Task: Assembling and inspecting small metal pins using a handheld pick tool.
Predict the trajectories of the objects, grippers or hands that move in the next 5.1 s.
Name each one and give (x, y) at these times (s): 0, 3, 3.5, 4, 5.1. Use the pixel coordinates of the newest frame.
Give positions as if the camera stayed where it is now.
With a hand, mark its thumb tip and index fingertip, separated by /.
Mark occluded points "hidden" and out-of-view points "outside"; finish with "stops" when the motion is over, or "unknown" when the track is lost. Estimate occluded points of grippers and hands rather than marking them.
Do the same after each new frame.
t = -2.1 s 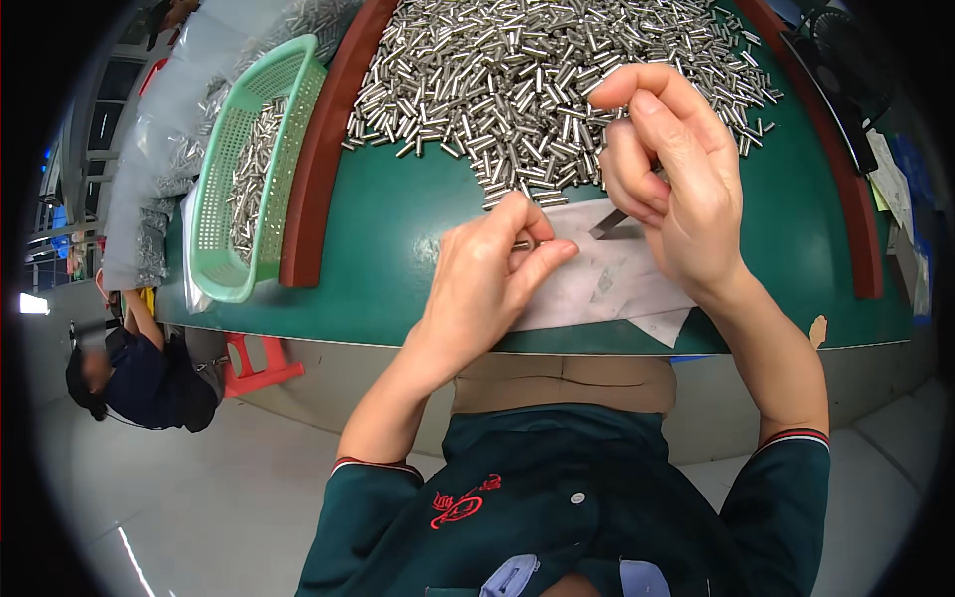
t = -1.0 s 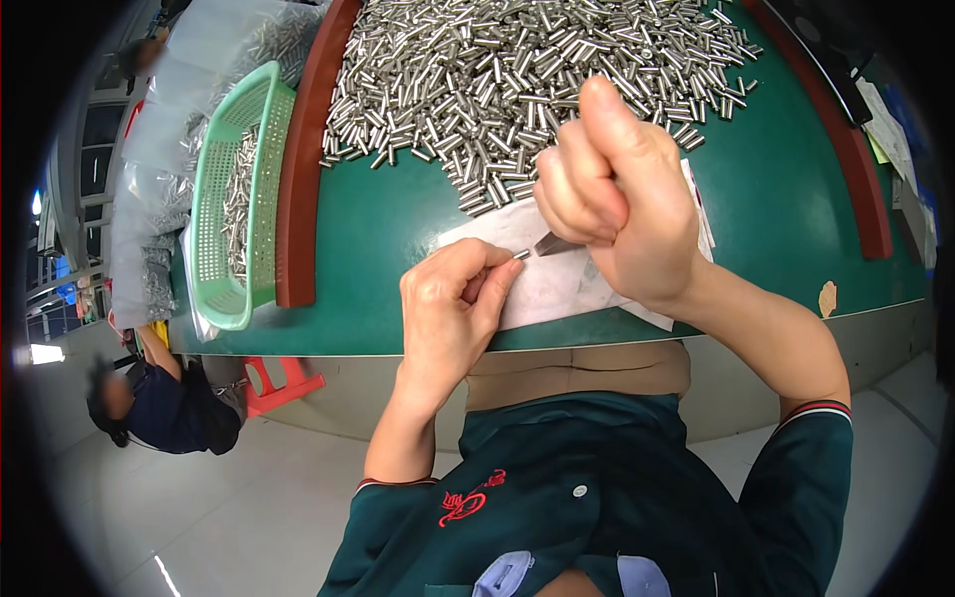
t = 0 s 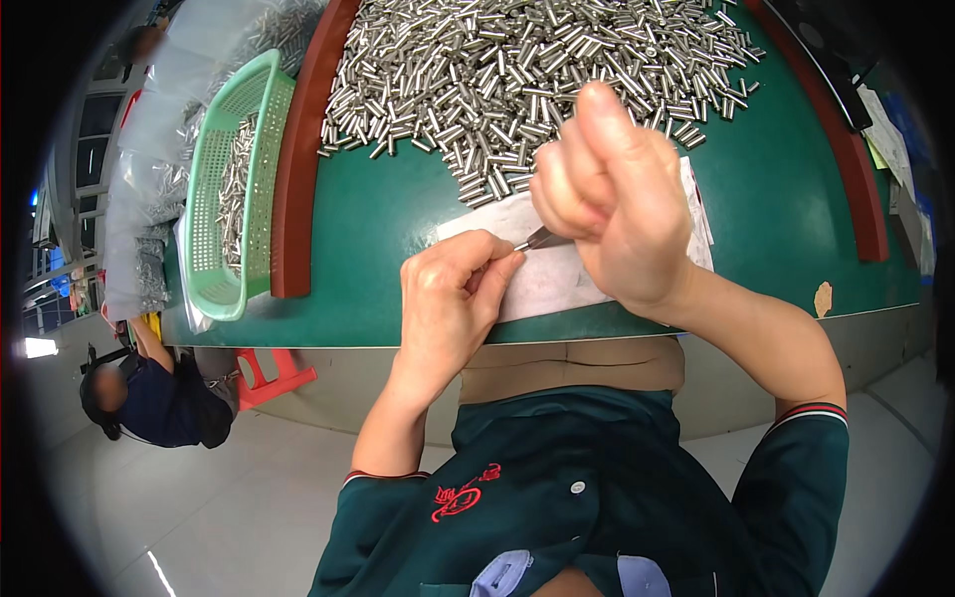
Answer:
flat metal pick tool: (546, 237) (539, 229) (541, 228) (542, 231) (527, 230)
small bunch of metal pins: (521, 246) (391, 152) (455, 186) (454, 186) (509, 244)
left hand: (506, 259)/(496, 262) (427, 134)/(418, 141) (450, 195)/(456, 186) (447, 194)/(462, 187) (499, 252)/(491, 250)
right hand: (588, 87)/(614, 202) (595, 77)/(631, 171) (592, 75)/(627, 168) (594, 77)/(629, 172) (602, 84)/(624, 185)

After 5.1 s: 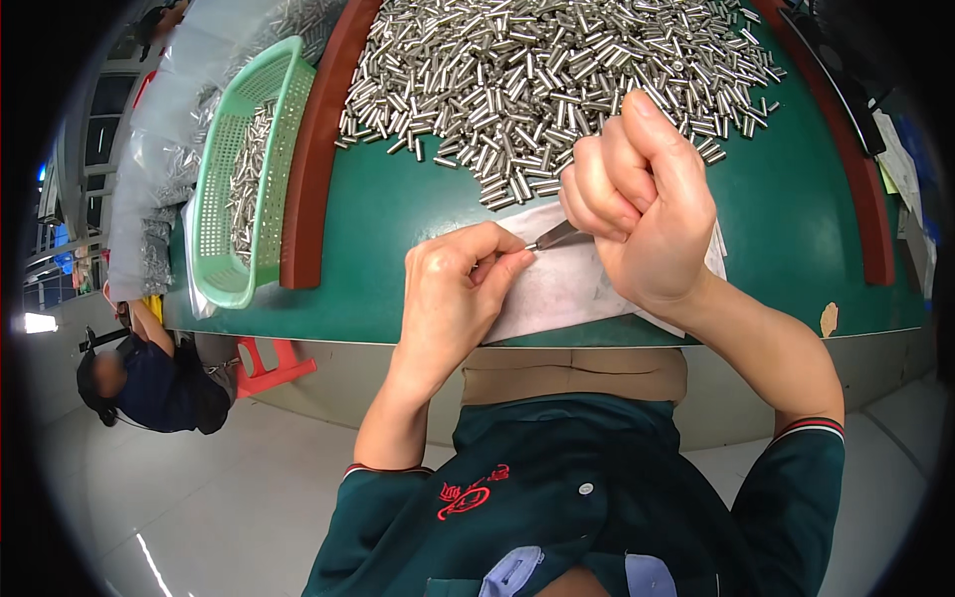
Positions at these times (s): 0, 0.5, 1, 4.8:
small bunch of metal pins: (530, 248) (463, 222) (409, 247) (417, 199)
left hand: (519, 254)/(511, 252) (454, 230)/(461, 229) (388, 202)/(416, 217) (421, 173)/(435, 157)

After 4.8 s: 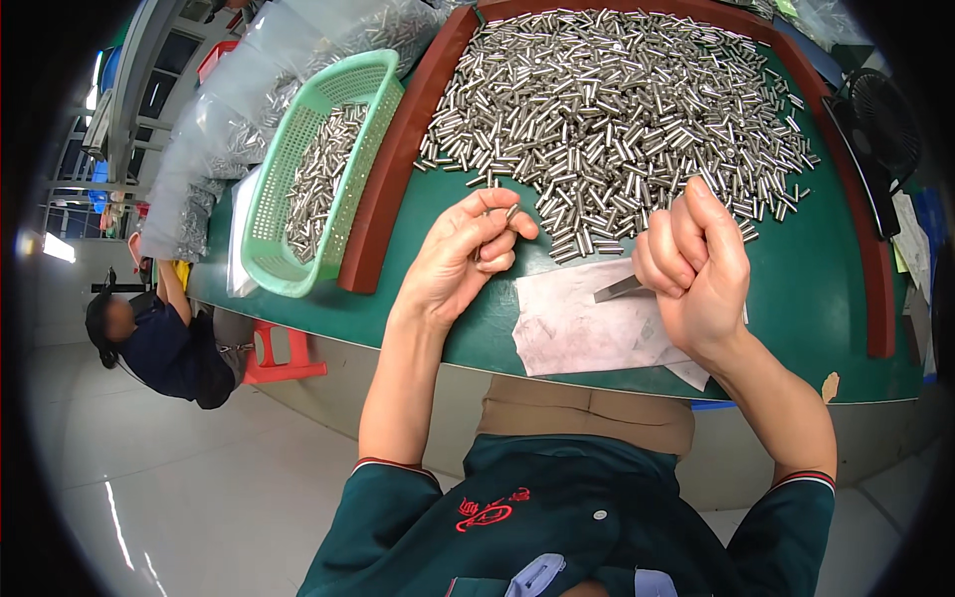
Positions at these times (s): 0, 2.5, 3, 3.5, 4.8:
small bunch of metal pins: (492, 236) (462, 238) hidden hidden (487, 235)
left hand: (500, 214)/(514, 201) (460, 183)/(479, 215) (493, 190)/(475, 190) (482, 186)/(472, 190) (496, 206)/(510, 205)

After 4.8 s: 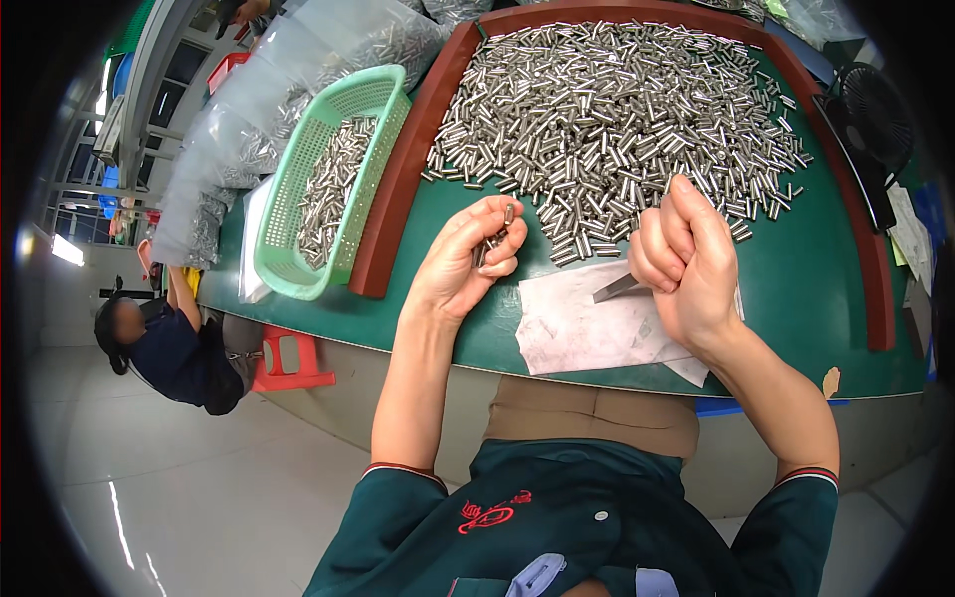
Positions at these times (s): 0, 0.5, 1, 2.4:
left hand: (499, 213)/(513, 212) (501, 215)/(518, 214) (312, 173)/(324, 170) (502, 209)/(513, 212)

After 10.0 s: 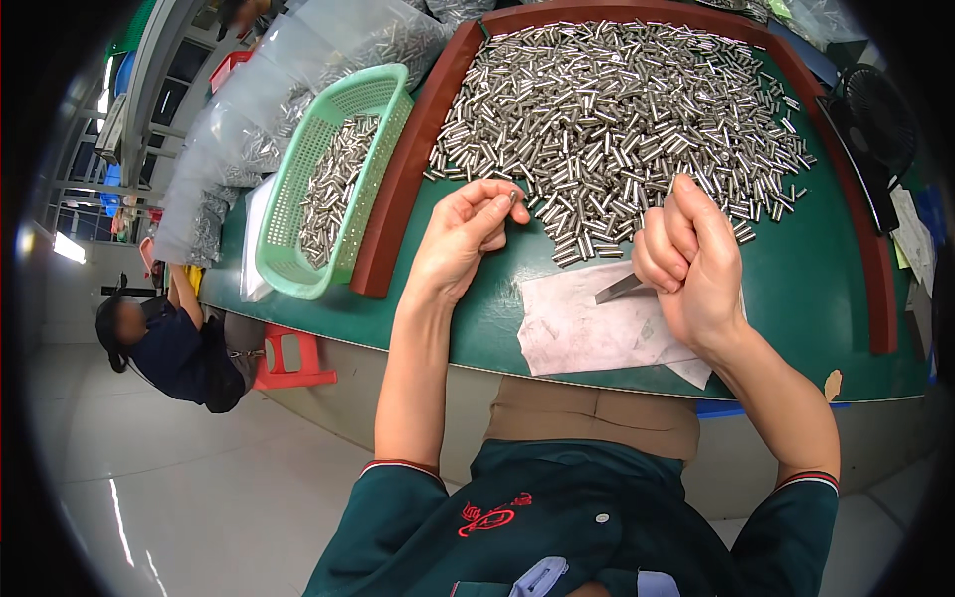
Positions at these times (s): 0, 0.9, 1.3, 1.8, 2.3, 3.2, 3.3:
flat metal pick tool: hidden (619, 292) (619, 291) (611, 296) (602, 300) (644, 301) (646, 302)
small bunch of metal pins: (513, 197) (584, 302) (584, 301) (584, 303) (531, 271) (529, 249) (532, 249)
left hand: (505, 198)/(516, 196) (571, 308)/(563, 307) (571, 308)/(563, 305) (572, 310)/(563, 308) (527, 273)/(535, 279) (538, 246)/(542, 248) (535, 247)/(548, 244)

